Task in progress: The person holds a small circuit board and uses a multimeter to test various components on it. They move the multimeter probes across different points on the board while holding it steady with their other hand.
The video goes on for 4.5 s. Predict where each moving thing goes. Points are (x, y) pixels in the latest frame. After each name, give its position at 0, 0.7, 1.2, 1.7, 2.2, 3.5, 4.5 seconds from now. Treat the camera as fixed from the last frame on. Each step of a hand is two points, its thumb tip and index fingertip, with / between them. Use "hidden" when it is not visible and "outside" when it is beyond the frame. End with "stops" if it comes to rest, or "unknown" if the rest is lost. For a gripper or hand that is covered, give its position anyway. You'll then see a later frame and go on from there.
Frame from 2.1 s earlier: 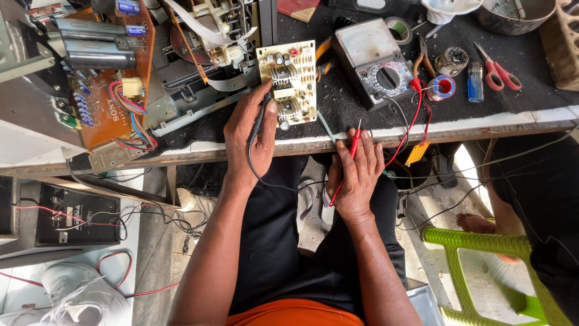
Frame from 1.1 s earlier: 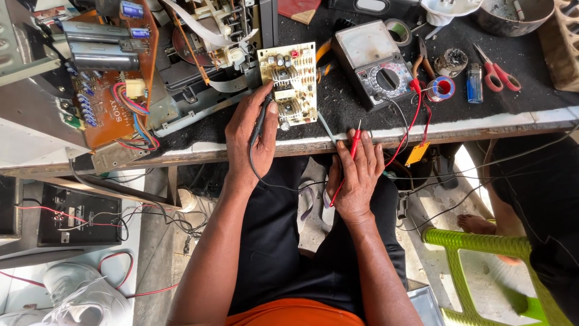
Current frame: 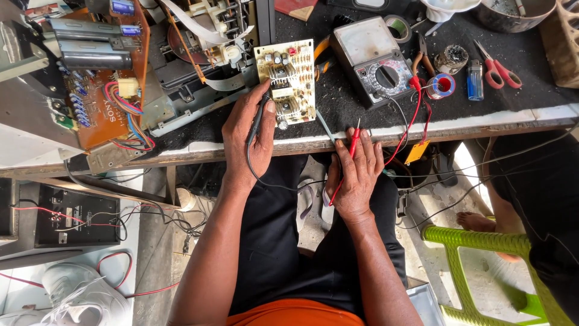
small cream circuit board: (287, 81) (287, 81) (287, 82) (287, 81) (287, 81) (242, 78) (295, 81)
red multimeter probe: (355, 139) (354, 139) (354, 140) (355, 139) (355, 139) (322, 135) (356, 142)
black multimeter probe: (257, 116) (257, 116) (258, 117) (258, 116) (258, 115) (214, 122) (255, 118)
left hand: (270, 104)/(270, 79) (271, 104)/(269, 80) (270, 104)/(269, 79) (270, 104)/(269, 79) (271, 105)/(270, 80) (232, 106)/(232, 84) (269, 104)/(269, 81)
right hand: (334, 156)/(336, 141) (334, 156)/(337, 141) (334, 156)/(337, 141) (334, 156)/(337, 141) (334, 156)/(337, 141) (312, 151)/(310, 141) (339, 155)/(340, 141)

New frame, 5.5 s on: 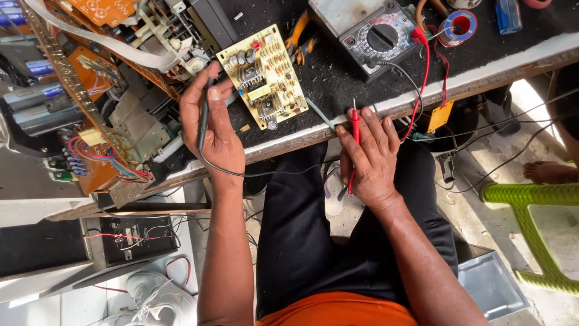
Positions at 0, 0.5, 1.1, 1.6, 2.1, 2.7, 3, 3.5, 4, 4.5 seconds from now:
small cream circuit board: (262, 77) (250, 83) (254, 85) (261, 85) (258, 84) stops
red multimeter probe: (356, 125) (351, 121) (347, 82) (339, 74) (330, 64) (313, 59) (302, 62) (308, 59) (303, 70) (301, 72)
black multimeter probe: (204, 116) (198, 114) (211, 112) (216, 113) (210, 113) (211, 114) stops
left hand: (213, 94)/(206, 73) (208, 92)/(201, 75) (223, 91)/(204, 75) (223, 88)/(210, 74) (217, 86)/(214, 71) (216, 84)/(221, 69) stops
right hand: (343, 142)/(336, 128) (336, 144)/(333, 129) (343, 96)/(343, 72) (367, 65)/(359, 43) (318, 62)/(326, 51) (303, 57)/(306, 49) (293, 61)/(294, 51) (297, 56)/(302, 48) (288, 66)/(292, 60) (286, 67)/(290, 63)

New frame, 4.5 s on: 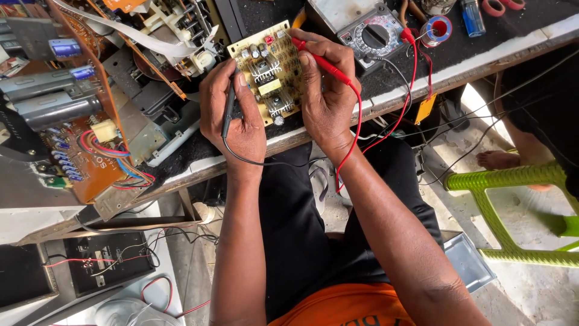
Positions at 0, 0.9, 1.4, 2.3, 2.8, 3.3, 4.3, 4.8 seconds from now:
red multimeter probe: (321, 61) (321, 60) (321, 61) (322, 61) (324, 60) (325, 61) (331, 62) (317, 49)
black multimeter probe: (229, 107) (229, 107) (230, 108) (240, 105) (240, 105) (239, 104) (242, 104) (234, 106)
left hand: (236, 79)/(235, 64) (237, 80)/(231, 66) (237, 81)/(233, 68) (246, 79)/(237, 69) (246, 80)/(237, 69) (247, 80)/(238, 69) (248, 78)/(242, 68) (238, 79)/(228, 67)
right hand: (306, 56)/(310, 52) (305, 55)/(307, 52) (304, 55)/(308, 50) (305, 54)/(307, 50) (306, 54)/(307, 48) (308, 55)/(310, 48) (315, 57)/(314, 44) (302, 46)/(300, 32)

